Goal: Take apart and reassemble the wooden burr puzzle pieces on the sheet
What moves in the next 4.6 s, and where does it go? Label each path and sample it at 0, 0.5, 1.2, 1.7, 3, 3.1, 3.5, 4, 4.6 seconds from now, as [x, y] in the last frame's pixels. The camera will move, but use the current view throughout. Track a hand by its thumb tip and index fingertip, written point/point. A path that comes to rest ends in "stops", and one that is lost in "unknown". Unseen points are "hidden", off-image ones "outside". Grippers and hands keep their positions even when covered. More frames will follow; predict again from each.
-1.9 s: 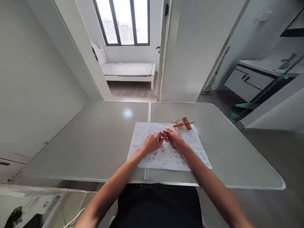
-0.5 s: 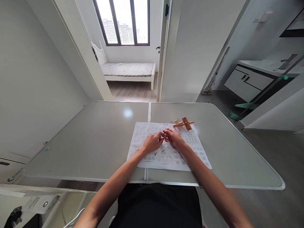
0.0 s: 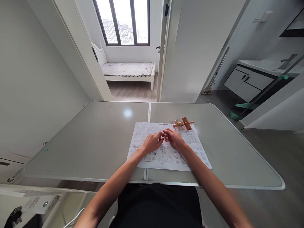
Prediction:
flat slotted brown wooden piece: [187, 124] [187, 124] [186, 121] [188, 121] [162, 130] stops
flat slotted brown wooden piece: [191, 122] [191, 122] [190, 123] [190, 120] [157, 128] [157, 128] [156, 127] [156, 129] [155, 131]
left hand: [162, 139]/[162, 138] [162, 138]/[163, 138] [163, 139]/[164, 139] [163, 139]/[164, 140] [162, 137]/[162, 124] [163, 137]/[161, 124] stops
right hand: [163, 130]/[164, 132] [163, 130]/[165, 132] [189, 120]/[185, 128] [186, 119]/[184, 127] [164, 130]/[168, 138] [164, 130]/[168, 137] [164, 129]/[168, 136] [164, 131]/[167, 138] [165, 129]/[160, 124]

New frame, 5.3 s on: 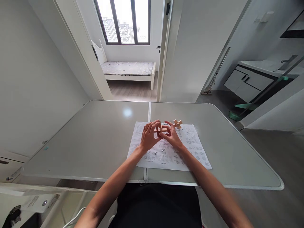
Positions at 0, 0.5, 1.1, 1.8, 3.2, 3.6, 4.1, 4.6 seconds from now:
flat slotted brown wooden piece: [161, 128] [165, 126] [157, 139] stops
flat slotted brown wooden piece: [159, 127] [155, 129] [153, 125] [155, 127] [155, 125] [156, 131] stops
flat slotted brown wooden piece: [158, 132] [158, 127] [155, 124] [158, 125] [159, 132] [161, 133] [158, 135] [158, 135]
left hand: [162, 134]/[161, 123] [159, 132]/[156, 120] [160, 130]/[152, 119] [162, 131]/[153, 120] [158, 126]/[155, 121] [156, 126]/[157, 124] [155, 125]/[156, 123] [154, 125]/[155, 123]
right hand: [160, 135]/[164, 122] [164, 130]/[168, 121] [156, 144]/[156, 130] [163, 130]/[164, 120] [165, 128]/[163, 129] [166, 128]/[163, 129] [164, 131]/[162, 133] [164, 132]/[162, 133]

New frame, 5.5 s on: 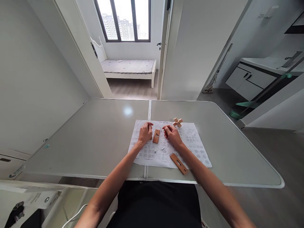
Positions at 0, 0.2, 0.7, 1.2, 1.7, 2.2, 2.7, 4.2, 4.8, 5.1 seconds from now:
flat slotted brown wooden piece: [149, 128] [145, 128] [136, 129] stops
flat slotted brown wooden piece: [179, 163] [179, 163] [179, 163] [180, 160] [170, 147] [162, 137] [162, 140] hidden [144, 125] [144, 125]
left hand: [150, 126]/[153, 126] [152, 128]/[155, 129] [175, 155]/[173, 150] [177, 157]/[174, 158] [161, 128]/[160, 133] [159, 133]/[158, 128] [159, 131]/[161, 129] [150, 126]/[145, 121] [161, 133]/[161, 133] [162, 138]/[162, 139]

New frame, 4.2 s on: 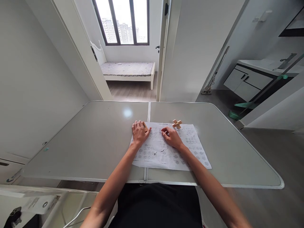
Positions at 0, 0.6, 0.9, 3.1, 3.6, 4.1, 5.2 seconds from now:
notched pale wooden block: [177, 124] [177, 124] [177, 124] [161, 127] [159, 126] [159, 127] [162, 133]
left hand: [150, 128]/[145, 123] [161, 134]/[161, 135] [162, 140]/[162, 141] [160, 129]/[164, 127] [159, 129]/[161, 124] [160, 133]/[162, 124] [160, 138]/[166, 129]
right hand: [163, 132]/[161, 133] [162, 133]/[161, 133] [162, 133]/[161, 133] [164, 129]/[168, 137] [161, 130]/[160, 136] [162, 132]/[162, 138] [163, 138]/[159, 142]

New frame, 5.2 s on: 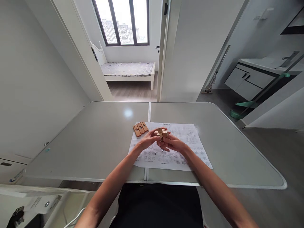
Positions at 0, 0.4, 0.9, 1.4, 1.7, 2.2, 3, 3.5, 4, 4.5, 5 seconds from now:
notched pale wooden block: [162, 133] [162, 133] [161, 129] [162, 129] [162, 129] [162, 128] [162, 129] [165, 127] [164, 127] [161, 126] [161, 125]
notched pale wooden block: hidden hidden hidden hidden hidden hidden [157, 131] [163, 138] [160, 136] stops
left hand: [160, 139]/[167, 129] [162, 141]/[166, 128] [164, 137]/[163, 124] [164, 137]/[162, 125] [165, 136]/[163, 125] [164, 136]/[163, 125] [165, 137]/[163, 127] [165, 143]/[164, 134] [165, 138]/[161, 129] [159, 130]/[161, 132] [160, 129]/[160, 131]
right hand: [163, 138]/[159, 142] [160, 140]/[162, 142] [161, 133]/[159, 132] [162, 133]/[159, 132] [162, 133]/[160, 133] [162, 133]/[160, 134] [162, 133]/[160, 129] [164, 132]/[163, 130] stops

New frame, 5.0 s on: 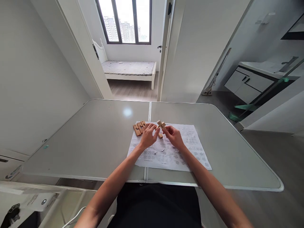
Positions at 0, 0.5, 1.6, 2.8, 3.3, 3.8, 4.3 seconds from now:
notched pale wooden block: [161, 125] [161, 125] [162, 131] [155, 130] [160, 133] [160, 133] [160, 128]
notched pale wooden block: [161, 136] [161, 136] [159, 134] [153, 131] [156, 133] [157, 133] [157, 128]
notched pale wooden block: [157, 127] [156, 128] [156, 134] hidden [154, 133] [155, 134] [155, 128]
left hand: [160, 129]/[160, 131] [158, 128]/[157, 130] [157, 139]/[156, 133] [160, 133]/[155, 125] [161, 139]/[158, 124] [160, 138]/[158, 131] [158, 132]/[160, 131]

